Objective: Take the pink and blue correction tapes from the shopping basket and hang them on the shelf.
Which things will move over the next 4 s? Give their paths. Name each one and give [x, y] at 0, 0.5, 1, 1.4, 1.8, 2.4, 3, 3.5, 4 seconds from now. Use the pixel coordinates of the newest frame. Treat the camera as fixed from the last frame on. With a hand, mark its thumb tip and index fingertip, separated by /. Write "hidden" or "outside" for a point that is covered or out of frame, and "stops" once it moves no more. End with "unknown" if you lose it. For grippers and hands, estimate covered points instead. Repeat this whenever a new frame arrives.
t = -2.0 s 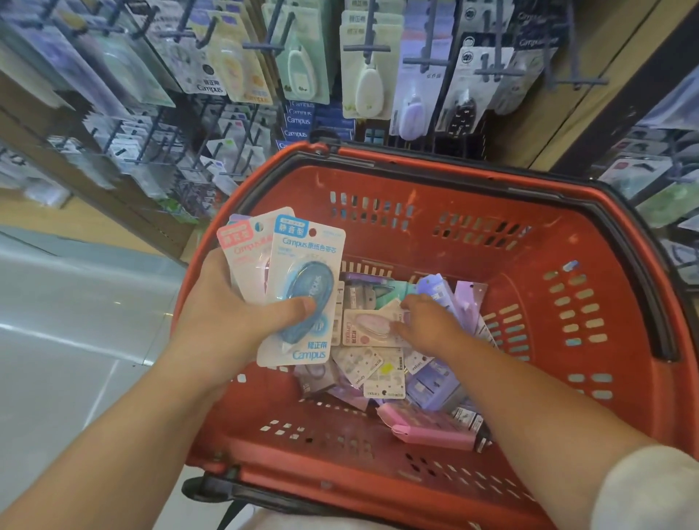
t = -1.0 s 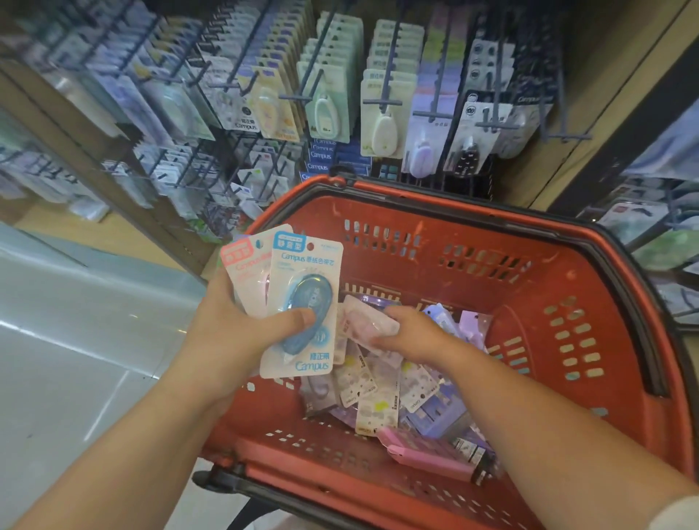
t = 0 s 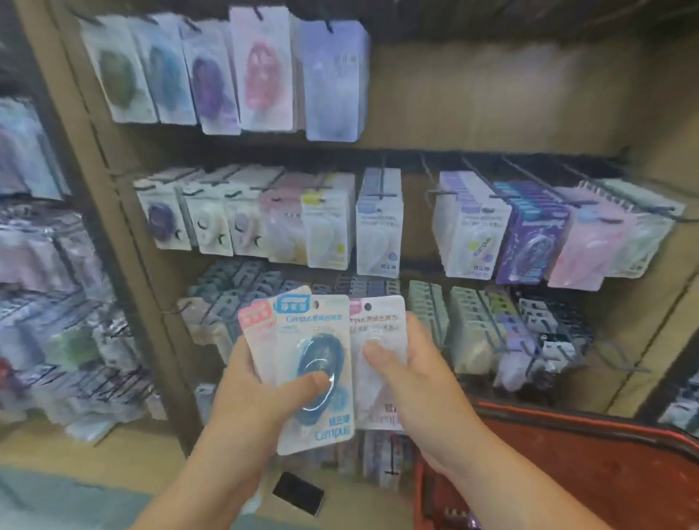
pale pink correction tape pack: [378, 361] [334, 212] [391, 117] [390, 88] [390, 59] [387, 70] stops
blue correction tape pack: [315, 373] [255, 227] [276, 150] [275, 125] [280, 118] [277, 123] [280, 130] [287, 129] [261, 117]
pink correction tape pack: [262, 337] [201, 192] [218, 114] [223, 93] [225, 85] [224, 88] [227, 94] [233, 99] [209, 130]
left hand: [325, 398]/[303, 329] [252, 240]/[261, 191] [281, 168]/[270, 113] [280, 139]/[273, 93] [277, 129]/[273, 87] [276, 136]/[273, 93] [280, 143]/[277, 94] [287, 138]/[289, 101] [219, 132]/[233, 111]
right hand: [367, 349]/[361, 324] [348, 215]/[347, 193] [397, 134]/[393, 119] [400, 104]/[395, 92] [399, 67]/[399, 61] [389, 77]/[391, 87] [407, 69]/[429, 66] [283, 146]/[296, 116] [261, 137]/[270, 117]

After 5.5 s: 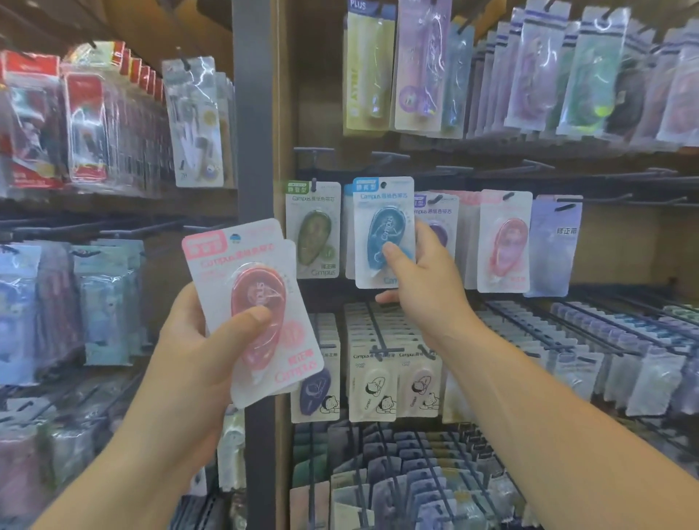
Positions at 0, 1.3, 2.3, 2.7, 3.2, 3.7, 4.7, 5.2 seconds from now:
pink correction tape pack: [253, 311] [322, 311] [511, 271] [517, 249] [513, 240] [509, 240] [497, 237] [497, 237]
blue correction tape pack: hidden hidden [439, 305] [439, 290] [430, 290] [426, 293] [432, 300] [421, 282]
pink correction tape pack: hidden hidden hidden [481, 322] [473, 321] [471, 325] [474, 337] [384, 303]
lavender correction tape pack: hidden hidden [404, 260] [404, 246] [396, 246] [392, 248] [395, 259] [357, 263]
left hand: [266, 322]/[255, 277] [328, 318]/[325, 275] [444, 295]/[432, 265] [441, 277]/[431, 252] [427, 278]/[426, 256] [418, 282]/[425, 260] [446, 296]/[420, 270] [403, 286]/[383, 261]
right hand: [390, 243]/[392, 216] [361, 303]/[372, 275] [525, 290]/[519, 265] [526, 255]/[528, 241] [518, 248]/[528, 237] [518, 241]/[528, 235] [490, 295]/[495, 268] [429, 299]/[429, 281]

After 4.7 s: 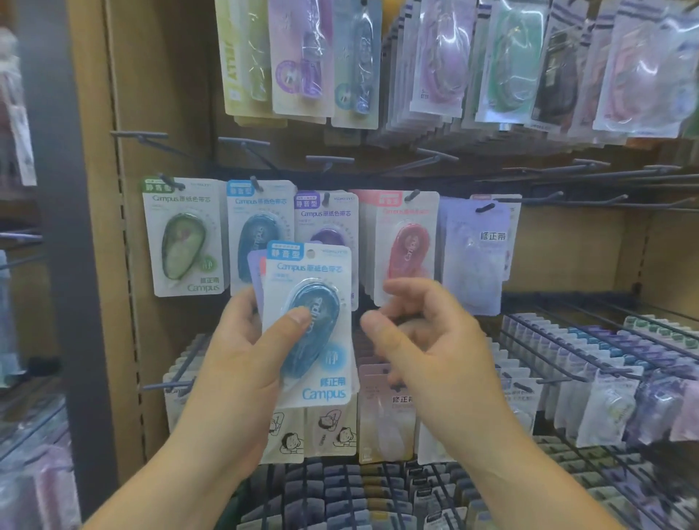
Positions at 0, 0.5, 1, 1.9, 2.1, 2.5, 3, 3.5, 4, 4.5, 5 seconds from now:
blue correction tape pack: [308, 325] [286, 303] [265, 253] [262, 238] stops
pink correction tape pack: [355, 372] [224, 331] [109, 333] [75, 336] [96, 334] [257, 346] [426, 331] [493, 332] [437, 262] [423, 247] [423, 253]
lavender correction tape pack: [256, 273] [176, 280] [21, 293] outside outside [188, 289] [481, 276] [562, 314] [546, 267] [545, 263] [529, 263]
left hand: [315, 321]/[300, 286] [251, 310]/[242, 275] [127, 326]/[122, 277] [85, 331]/[90, 282] [97, 337]/[107, 280] [257, 343]/[269, 290] [430, 329]/[429, 286] [481, 329]/[479, 293] [439, 249]/[425, 246] [425, 228]/[418, 231] [426, 240]/[411, 259]
right hand: [359, 321]/[381, 284] [287, 326]/[300, 301] [266, 269]/[275, 244] [257, 249]/[277, 236] [246, 279]/[271, 254] [303, 328]/[284, 311] [453, 319]/[431, 308] [507, 303]/[484, 320] [530, 245]/[509, 261] [529, 240]/[509, 257] [516, 243]/[503, 263]

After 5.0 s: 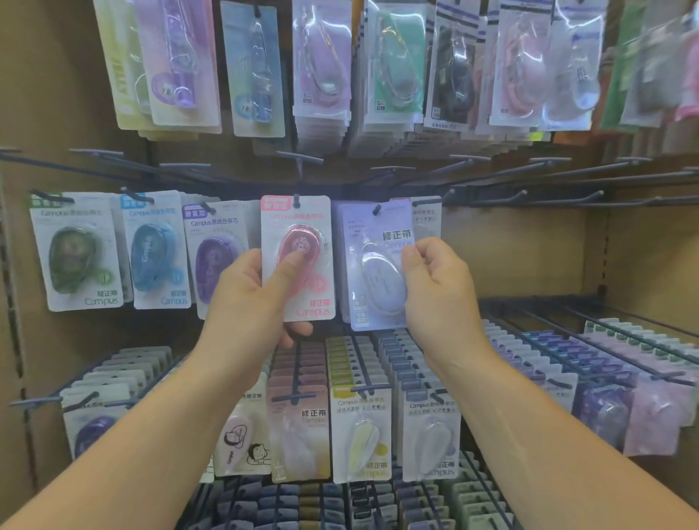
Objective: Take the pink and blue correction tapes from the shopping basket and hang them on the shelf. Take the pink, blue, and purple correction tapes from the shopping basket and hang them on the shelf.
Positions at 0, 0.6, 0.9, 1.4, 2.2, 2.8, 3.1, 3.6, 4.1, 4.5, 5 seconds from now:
pink correction tape pack: [298, 258] [302, 256] [297, 257] [276, 259] hidden hidden hidden hidden hidden hidden hidden
lavender correction tape pack: [379, 263] [373, 262] [371, 264] [360, 268] hidden hidden hidden hidden hidden hidden hidden
left hand: [303, 244]/[303, 265] [298, 265]/[300, 294] [292, 274]/[286, 306] [335, 431]/[301, 400] outside outside outside outside outside outside outside
right hand: [411, 244]/[399, 266] [396, 243]/[398, 269] [398, 257]/[401, 275] [497, 398]/[520, 428] outside outside outside outside outside outside outside

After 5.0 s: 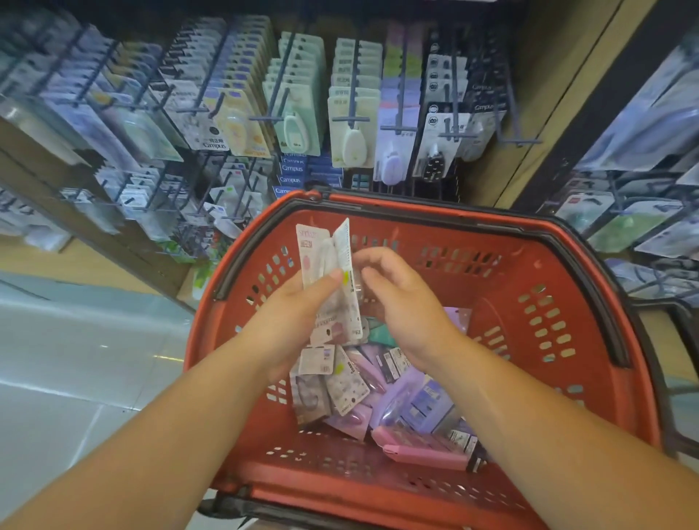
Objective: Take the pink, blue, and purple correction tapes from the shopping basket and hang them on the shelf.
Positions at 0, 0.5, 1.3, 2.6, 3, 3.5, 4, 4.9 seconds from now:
pair of pale pink correction tape packs: [333, 281] [315, 300] [186, 313] [329, 301] [303, 306] [200, 263] [148, 286] [279, 269]
blue correction tape pack: [317, 358] [317, 358] [317, 342] [360, 287] [344, 297] [265, 311] [211, 335] [333, 308]
pale pink correction tape pack: [345, 382] [345, 382] [345, 382] [345, 382] [345, 382] [345, 382] [340, 372] [361, 288]
left hand: [344, 270]/[353, 266] [314, 285]/[324, 270] [198, 305]/[162, 283] [339, 290]/[326, 252] [308, 285]/[303, 261] [278, 308]/[244, 276] [217, 329]/[184, 296] [337, 302]/[317, 267]
right hand: [364, 267]/[348, 263] [329, 287]/[326, 269] [327, 340]/[339, 349] [369, 276]/[371, 259] [341, 287]/[341, 271] [332, 282]/[323, 290] [347, 370]/[358, 374] [377, 276]/[370, 258]

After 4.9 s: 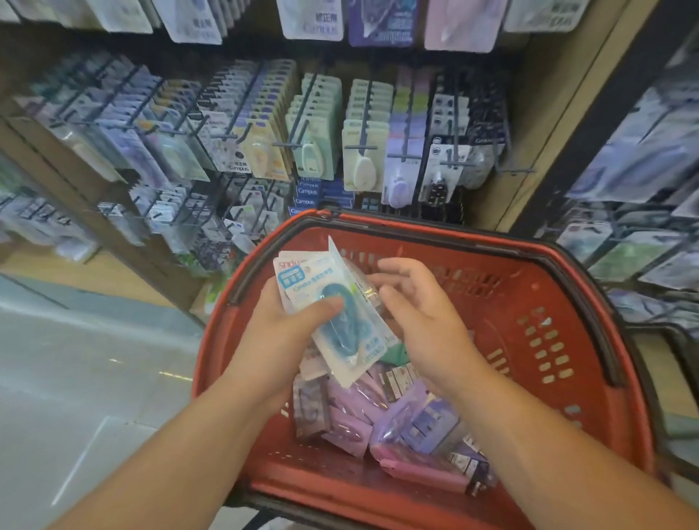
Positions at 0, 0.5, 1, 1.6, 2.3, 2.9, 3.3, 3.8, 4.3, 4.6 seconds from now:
pair of pale pink correction tape packs: [289, 274] [273, 289] [226, 281] [207, 280] [239, 276] [248, 252] [66, 217] outside outside outside
blue correction tape pack: [336, 315] [303, 317] [235, 259] [220, 281] [254, 276] [262, 247] [80, 208] outside outside outside
pale pink correction tape pack: [364, 297] [345, 305] [285, 306] [265, 307] [297, 304] [318, 287] [129, 255] outside outside outside
purple correction tape pack: hidden hidden hidden [363, 327] [371, 281] [399, 253] [227, 190] outside outside outside
left hand: [341, 309]/[324, 277] [313, 282]/[308, 268] [294, 312]/[264, 274] [269, 313]/[240, 276] [309, 305]/[269, 270] [314, 286]/[285, 250] [156, 253]/[123, 208] outside outside outside
right hand: [378, 286]/[373, 269] [348, 309]/[357, 263] [343, 287]/[331, 268] [379, 336]/[378, 334] [388, 254]/[382, 260] [406, 251]/[402, 205] [251, 190]/[252, 117] outside outside outside

